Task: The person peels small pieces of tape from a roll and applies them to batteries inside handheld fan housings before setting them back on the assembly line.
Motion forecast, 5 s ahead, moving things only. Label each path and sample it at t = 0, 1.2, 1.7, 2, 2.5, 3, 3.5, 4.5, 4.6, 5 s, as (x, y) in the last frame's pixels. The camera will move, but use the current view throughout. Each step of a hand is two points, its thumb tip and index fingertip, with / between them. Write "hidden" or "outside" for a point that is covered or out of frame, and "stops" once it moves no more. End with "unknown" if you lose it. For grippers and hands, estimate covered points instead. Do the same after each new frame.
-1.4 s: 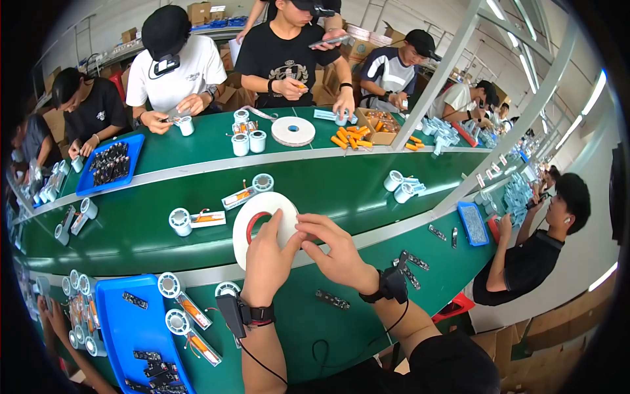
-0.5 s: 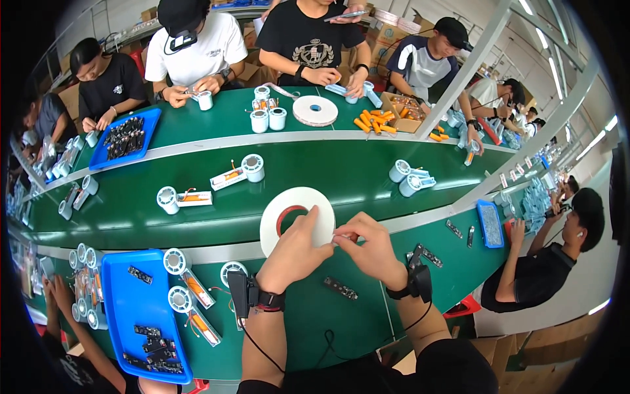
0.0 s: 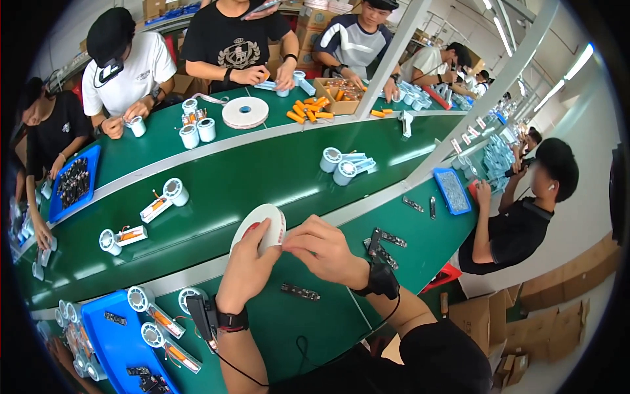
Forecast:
white tape roll: (259, 232) (243, 223) (207, 216) (203, 217) (242, 231) (237, 223) (243, 224) (236, 238) (232, 238) (208, 235)
pair of light blue fan housings: (345, 165) (315, 174) (277, 116) (275, 109) (276, 89) stops
left hand: (277, 248)/(267, 224) (264, 237)/(251, 212) (223, 230)/(204, 204) (224, 227)/(205, 206) (280, 234)/(258, 208) (272, 224)/(250, 202) (271, 245)/(261, 215) (270, 251)/(257, 230) (265, 250)/(254, 228) (232, 240)/(224, 220)
right hand: (291, 244)/(287, 239) (334, 177)/(328, 170) (282, 120)/(290, 121) (280, 115)/(292, 113) (287, 222)/(273, 221) (330, 74)/(326, 72) (295, 247)/(275, 240) (281, 248)/(277, 243) (279, 248)/(273, 242) (264, 260)/(256, 252)

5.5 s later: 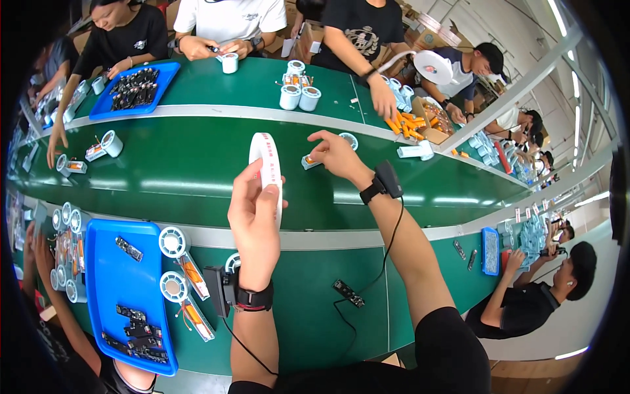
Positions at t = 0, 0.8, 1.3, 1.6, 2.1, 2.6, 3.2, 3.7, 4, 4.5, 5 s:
white tape roll: (266, 177) (250, 176) (234, 178) (239, 178) (279, 177) (292, 198) (300, 237) (321, 254) (318, 265) (334, 308) (324, 302)
light blue fan housing with orange battery: (416, 151) (416, 151) (416, 151) (416, 151) (370, 144) (367, 191) (277, 192) stops
left hand: (269, 186)/(262, 160) (257, 184)/(248, 156) (237, 182)/(231, 154) (241, 183)/(238, 155) (303, 190)/(288, 162) (324, 215)/(305, 180) (347, 257)/(320, 219) (352, 273)/(342, 238) (347, 282)/(337, 250) (327, 304)/(356, 287) (333, 297)/(359, 286)
right hand: (312, 157)/(312, 143) (290, 150)/(288, 145) (285, 141)/(296, 133) (285, 137)/(291, 132) (377, 149)/(371, 136) (370, 206)/(369, 194) (349, 257)/(344, 245) (366, 270)/(362, 264) (358, 280)/(358, 278) (290, 197)/(289, 177) (265, 199)/(265, 190)

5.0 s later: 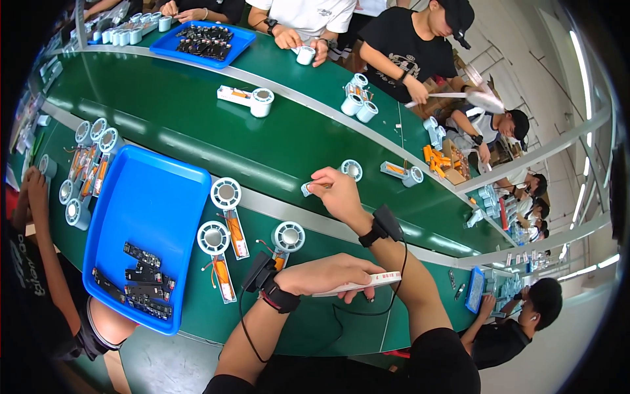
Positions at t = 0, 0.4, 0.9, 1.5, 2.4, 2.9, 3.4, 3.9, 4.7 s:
white tape roll: (356, 284) (347, 282) (336, 276) (312, 265) (301, 271) (307, 268) (292, 258) (282, 245) (355, 238)
light blue fan housing with orange battery: (404, 174) (404, 174) (404, 174) (404, 174) (404, 174) (404, 174) (404, 174) (404, 174) (389, 201)
left hand: (371, 278)/(386, 276) (361, 277)/(379, 274) (344, 263)/(367, 261) (270, 211)/(298, 225) (286, 227)/(300, 224) (287, 228)/(309, 222) (263, 215)/(286, 210) (224, 213)/(268, 204) (362, 266)/(360, 228)
right hand: (312, 185)/(313, 176) (296, 185)/(298, 179) (296, 169)/(296, 161) (292, 190)/(274, 181) (285, 216)/(285, 211) (223, 138)/(225, 137) (206, 143)/(209, 139) (232, 102)/(236, 84) (402, 223)/(410, 200)

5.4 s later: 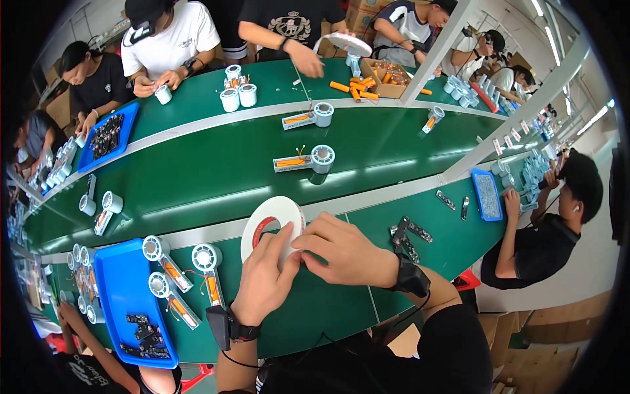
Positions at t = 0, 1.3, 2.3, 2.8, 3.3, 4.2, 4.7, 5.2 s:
white tape roll: (273, 231) (209, 209) (195, 214) (188, 213) (163, 211) (118, 216) (120, 212) (116, 216)
left hand: (297, 257)/(288, 223) (194, 216)/(200, 193) (181, 216)/(185, 194) (172, 217)/(174, 194) (198, 227)/(168, 192) (121, 220)/(115, 200) (125, 217)/(117, 197) (121, 221)/(112, 200)
right hand: (307, 255)/(300, 247) (250, 173)/(254, 168) (227, 175)/(227, 174) (209, 178)/(209, 176) (205, 222)/(184, 223) (182, 142)/(186, 140) (179, 146)/(182, 144) (169, 147)/(173, 140)

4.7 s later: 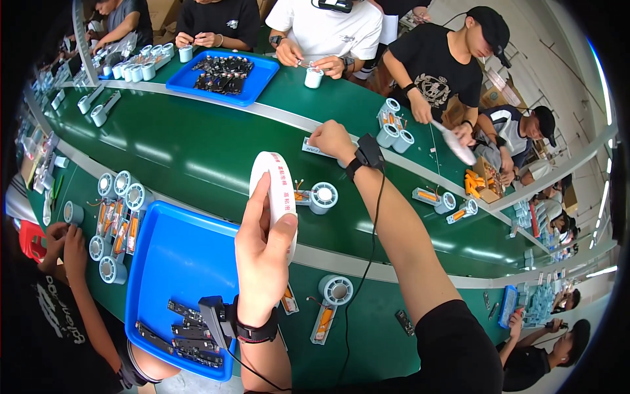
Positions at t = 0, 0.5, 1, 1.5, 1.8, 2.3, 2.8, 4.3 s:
white tape roll: (274, 202) (266, 205) (278, 208) (315, 221) (329, 228) (301, 216) (298, 211) (310, 218)
left hand: (291, 219)/(270, 178) (280, 220)/(260, 177) (290, 215)/(276, 175) (333, 253)/(323, 197) (343, 257)/(333, 207) (320, 245)/(302, 196) (322, 241)/(303, 192) (337, 260)/(315, 195)
right hand: (311, 143)/(313, 143) (297, 135)/(305, 131) (276, 121)/(278, 106) (348, 262)/(348, 251) (364, 262)/(364, 255) (376, 164)/(376, 162) (350, 166)/(354, 166) (347, 256)/(341, 246)

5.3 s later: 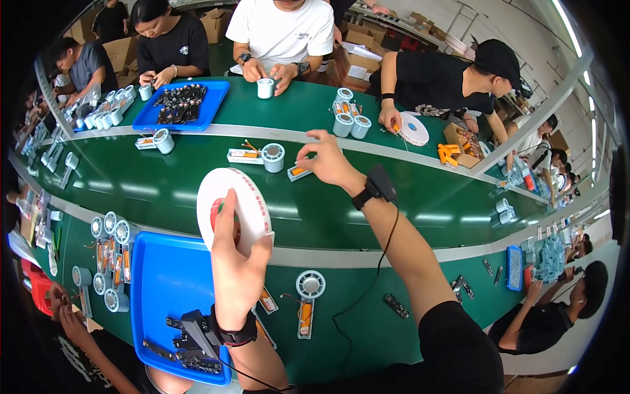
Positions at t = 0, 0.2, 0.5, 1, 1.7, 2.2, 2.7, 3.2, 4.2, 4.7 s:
white tape roll: (234, 215) (222, 218) (220, 218) (213, 218) (238, 214) (354, 241) (382, 263) (390, 272) (397, 241) (415, 235)
left hand: (259, 236)/(231, 189) (248, 241)/(218, 197) (250, 243)/(221, 200) (232, 238)/(208, 194) (251, 234)/(229, 185) (360, 272)/(349, 218) (390, 302)/(394, 256) (395, 303)/(401, 275) (410, 273)/(410, 245) (418, 267)/(419, 236)
right hand: (301, 160)/(303, 155) (287, 170)/(286, 168) (276, 170)/(276, 173) (249, 165)/(252, 159) (256, 145)/(256, 134) (378, 281)/(387, 270) (399, 301)/(408, 286) (410, 298)/(418, 289) (423, 267)/(426, 251) (448, 253)/(448, 240)

